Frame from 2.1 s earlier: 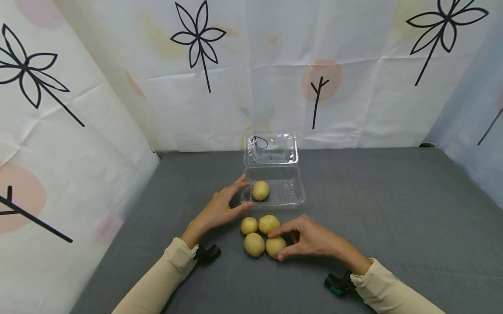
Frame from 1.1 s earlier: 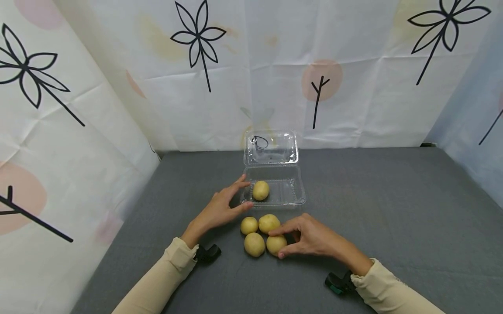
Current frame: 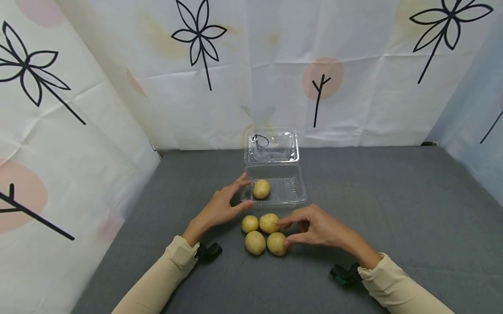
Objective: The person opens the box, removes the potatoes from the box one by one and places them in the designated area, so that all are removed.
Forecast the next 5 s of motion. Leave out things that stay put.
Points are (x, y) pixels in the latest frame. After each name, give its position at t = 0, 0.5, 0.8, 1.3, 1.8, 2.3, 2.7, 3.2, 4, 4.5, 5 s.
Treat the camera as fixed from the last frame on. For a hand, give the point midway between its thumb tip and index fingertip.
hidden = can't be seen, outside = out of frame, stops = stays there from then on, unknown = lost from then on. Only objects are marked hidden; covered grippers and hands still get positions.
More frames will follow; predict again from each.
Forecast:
right hand: (279, 236) (282, 222) (282, 217) (277, 203) (272, 196) (269, 192) (270, 188) (266, 187) (260, 187) stops

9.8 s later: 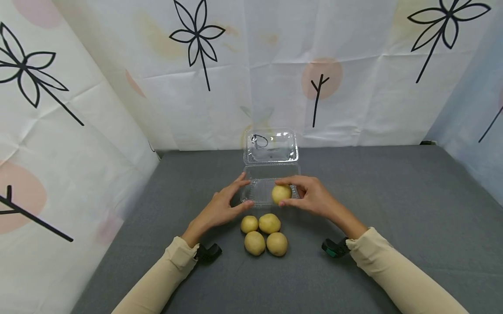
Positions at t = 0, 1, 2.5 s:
round yellow potato: (281, 194) (290, 204) (291, 226)
right hand: (277, 196) (286, 205) (287, 228)

